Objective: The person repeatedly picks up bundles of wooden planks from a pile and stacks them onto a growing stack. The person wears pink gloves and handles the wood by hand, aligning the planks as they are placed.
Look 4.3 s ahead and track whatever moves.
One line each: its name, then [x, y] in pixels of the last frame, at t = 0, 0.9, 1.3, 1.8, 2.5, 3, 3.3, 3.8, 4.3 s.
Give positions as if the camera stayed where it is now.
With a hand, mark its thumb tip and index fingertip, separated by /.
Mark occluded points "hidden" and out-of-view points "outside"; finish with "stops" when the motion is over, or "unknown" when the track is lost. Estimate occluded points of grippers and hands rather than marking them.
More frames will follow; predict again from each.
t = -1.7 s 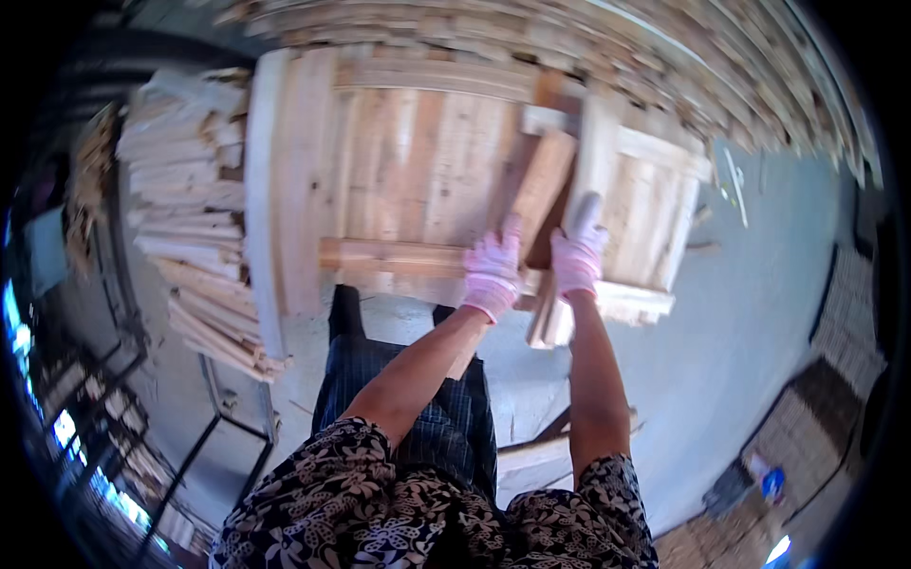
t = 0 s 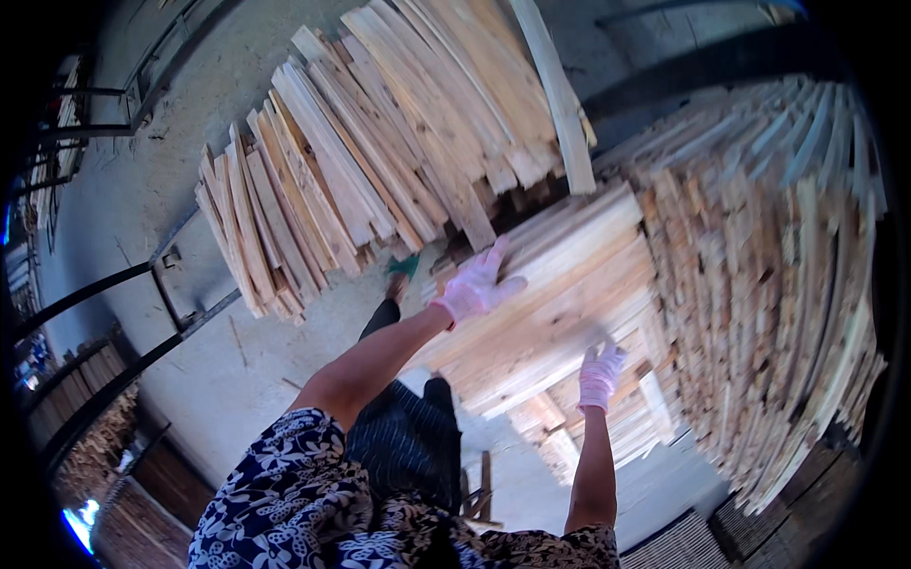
bundle of wooden planks: [477, 85] [445, 65] [425, 92] [382, 125] [353, 185] [492, 349] [595, 452] [612, 451] [619, 447]
wooden plank: hidden hidden hidden hidden hidden hidden [570, 358] [570, 358] [556, 339]
left hand: [521, 283]/[499, 239] [426, 88]/[418, 110] [410, 125]/[392, 132] [331, 188]/[344, 178] [305, 252]/[307, 224] [398, 401]/[392, 320] [550, 464]/[549, 411] [566, 452]/[582, 418] [523, 375]/[539, 352]
right hand: [594, 342]/[615, 328] [506, 181]/[518, 172] [478, 106]/[502, 124] [430, 168]/[421, 182] [416, 213]/[400, 220] [511, 393]/[480, 366] [594, 476]/[581, 451] [603, 457]/[609, 458] [588, 471]/[590, 460]

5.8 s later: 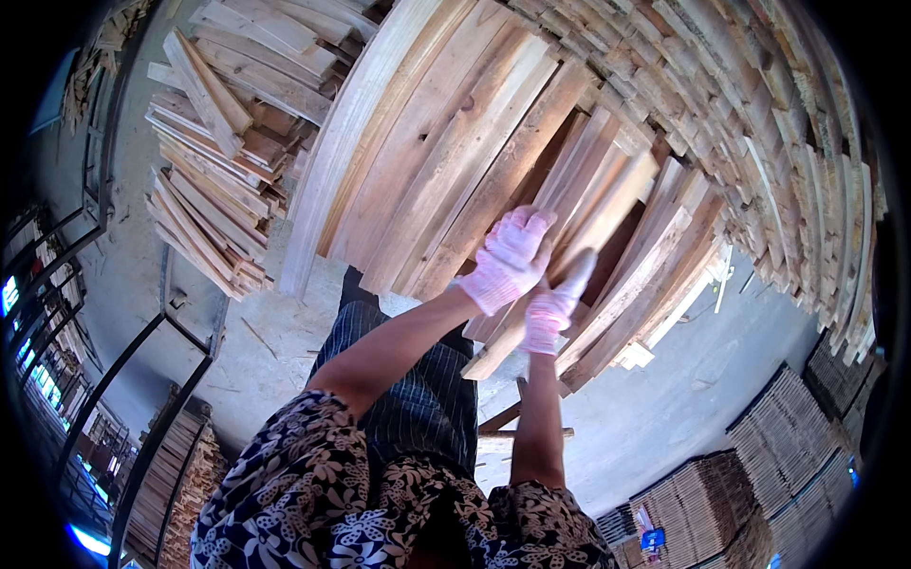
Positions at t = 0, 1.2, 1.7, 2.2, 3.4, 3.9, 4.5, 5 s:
bundle of wooden planks: [626, 256] [657, 285] [649, 305] [643, 303] [643, 305] [643, 305] hidden hidden
knotted wooden plank: hidden [644, 272] [608, 265] [584, 241] [570, 211] [568, 218] [572, 212] [572, 212]
wooden plank: hidden hidden hidden [642, 302] [642, 302] [642, 302] [606, 287] [628, 262]
wooden plank: hidden hidden hidden [641, 309] [641, 309] [641, 309] [634, 300] [643, 279]
left hand: [547, 245]/[550, 215] [432, 173]/[423, 136] [597, 300]/[607, 264] [584, 285]/[590, 236] [541, 261]/[561, 228] [563, 270]/[583, 243] [607, 277]/[599, 233] [632, 257]/[644, 224]
right hand: [540, 259]/[593, 249] [537, 211]/[580, 197] [634, 306]/[667, 299] [652, 333]/[675, 326] [550, 262]/[575, 246] [578, 264]/[599, 251] [613, 294]/[645, 279] [631, 257]/[661, 257]

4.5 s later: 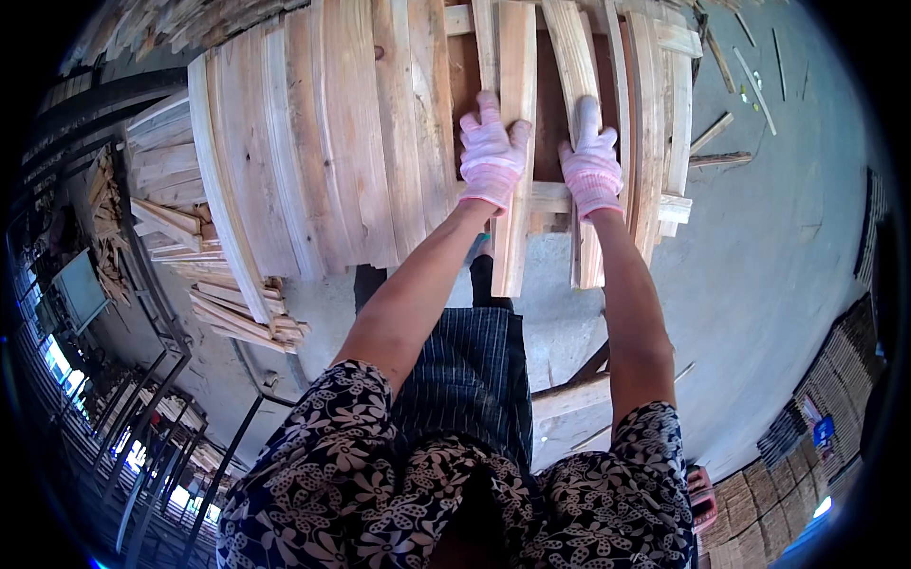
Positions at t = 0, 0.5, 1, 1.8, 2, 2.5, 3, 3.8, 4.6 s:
long wooden slats: hidden hidden hidden [643, 125] [647, 131] [639, 137] [552, 101] [402, 130] [358, 129]
pair of wooden slats: hidden hidden hidden hidden hidden hidden hidden [174, 195] [209, 221]
wooden plank: [514, 142] [493, 96] [480, 91] [466, 103] [466, 103] [466, 103] [466, 103] hidden hidden
wooden plank: [584, 135] [563, 104] [524, 100] [503, 103] [506, 108] [506, 108] [506, 108] hidden hidden
left hand: [528, 134]/[480, 99] [528, 91]/[501, 50] [433, 145]/[412, 109] [431, 147]/[410, 110] [428, 149]/[406, 112] [428, 142]/[408, 106] [440, 140]/[417, 107] [214, 197]/[215, 200] [258, 298]/[222, 275]
right hand: [564, 148]/[589, 106] [539, 94]/[579, 69] [491, 92]/[538, 73] [498, 66]/[534, 51] [620, 116]/[664, 100] [618, 132]/[645, 111] [537, 105]/[591, 81] [422, 165]/[418, 125] [396, 170]/[379, 136]

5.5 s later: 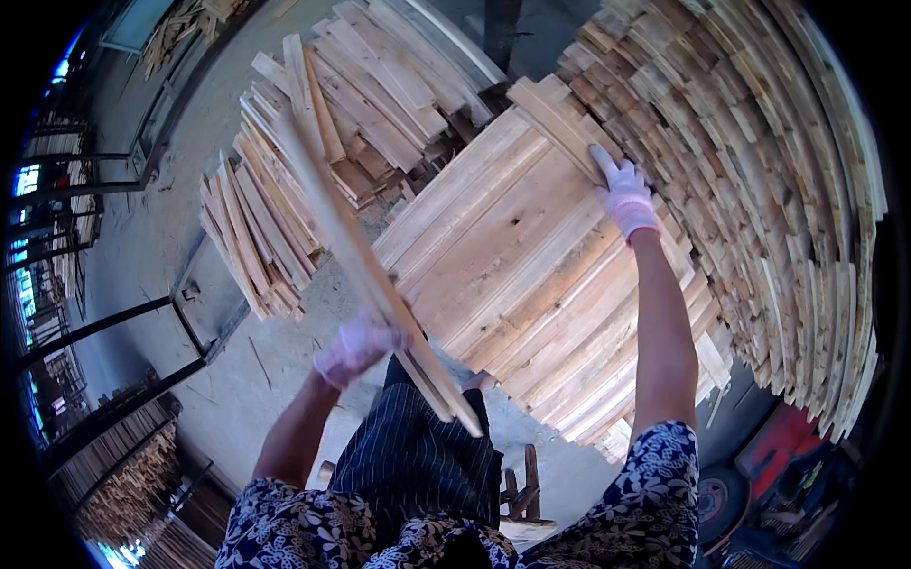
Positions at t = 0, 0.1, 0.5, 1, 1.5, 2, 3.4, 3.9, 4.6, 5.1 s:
bundle of wooden planks: hidden hidden hidden hidden hidden [299, 136] [272, 122] [253, 145] [279, 162] [530, 238]
pair of wooden slats: [370, 277] [360, 293] [423, 333] [408, 361] [446, 369] [493, 292] [470, 283] stops
left hand: [404, 294]/[371, 242] [401, 356]/[392, 309] [444, 360]/[449, 358] [432, 384]/[437, 377] [472, 385]/[476, 374] [444, 345]/[434, 329] [347, 210]/[337, 216] [303, 191]/[307, 211] [291, 220]/[296, 211] [485, 227]/[471, 190]
right hand: [599, 181]/[593, 140] [593, 181]/[585, 141] [609, 190]/[596, 154] [609, 174]/[600, 143] [551, 406]/[563, 370] [532, 345]/[535, 311] [291, 143]/[323, 109] [296, 160]/[316, 126] [298, 247]/[358, 196] [513, 338]/[554, 332]

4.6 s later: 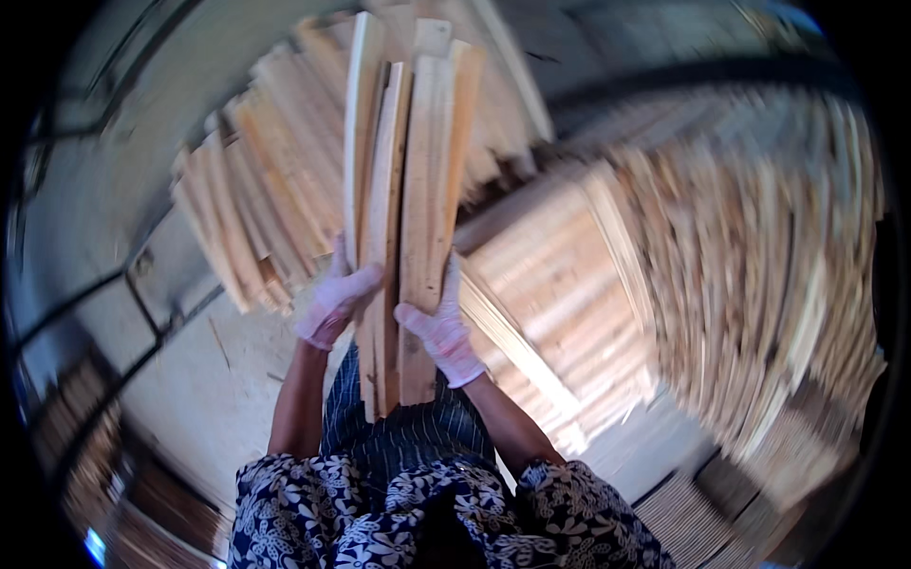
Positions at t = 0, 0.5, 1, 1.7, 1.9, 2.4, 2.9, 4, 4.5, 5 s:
bundle of wooden planks: [406, 220] [568, 316] [579, 318] [564, 318] [566, 309] [553, 293] [575, 362] [595, 390] stops
left hand: [377, 268]/[350, 231] [535, 295]/[527, 255] [524, 349]/[541, 302] [547, 336]/[560, 300] [547, 328]/[566, 293] [541, 252]/[514, 221] [570, 364]/[555, 332] [580, 342]/[576, 321] [545, 352]/[541, 331] [424, 193]/[420, 198]
right hand: [398, 311]/[449, 253] [520, 372]/[546, 369] [554, 335]/[588, 332] [569, 344]/[605, 338] [562, 336]/[596, 335] [553, 305]/[582, 309] [578, 382]/[584, 376] [613, 401]/[622, 394] [615, 401]/[622, 392] [507, 135]/[514, 131]

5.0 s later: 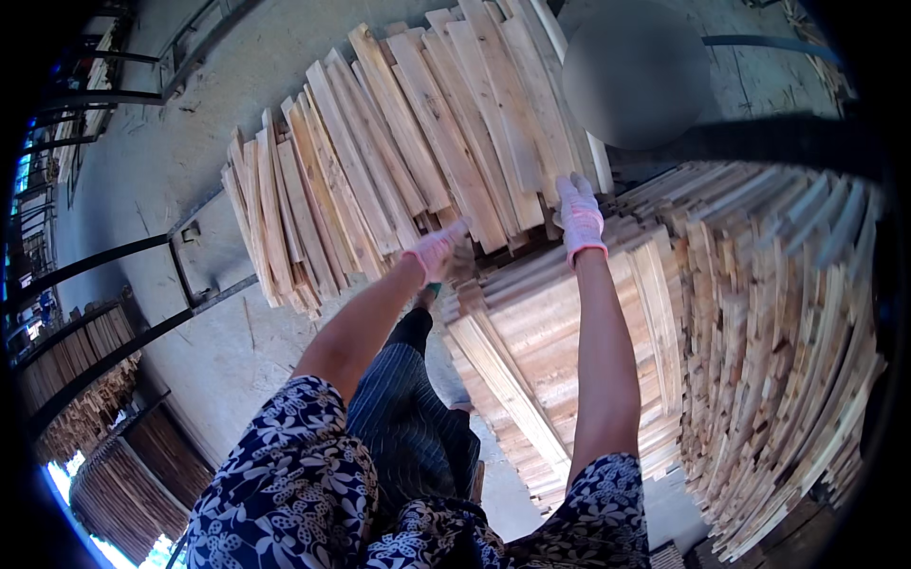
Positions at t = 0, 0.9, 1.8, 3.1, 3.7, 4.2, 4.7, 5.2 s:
bundle of wooden planks: [498, 114] [452, 136] [404, 139] [433, 336] [569, 396] [580, 396] [583, 411] [583, 411]
wooden plank: hidden hidden hidden hidden hidden [610, 495] [613, 469] [613, 488]
wooden plank: hidden hidden hidden hidden hidden [570, 391] [600, 441] [594, 481]
left hand: [462, 229]/[460, 233] [493, 230]/[502, 236] [327, 235]/[330, 243] [372, 405]/[378, 330] [491, 375]/[504, 332] [496, 461]/[508, 426] [562, 469]/[572, 448] [574, 513]/[574, 482]
right hand: [555, 179]/[565, 174] [504, 170]/[535, 167] [428, 172]/[436, 181] [433, 379]/[451, 344] [548, 450]/[560, 446] [582, 500]/[604, 502] [591, 475]/[610, 471] [596, 498]/[611, 484]

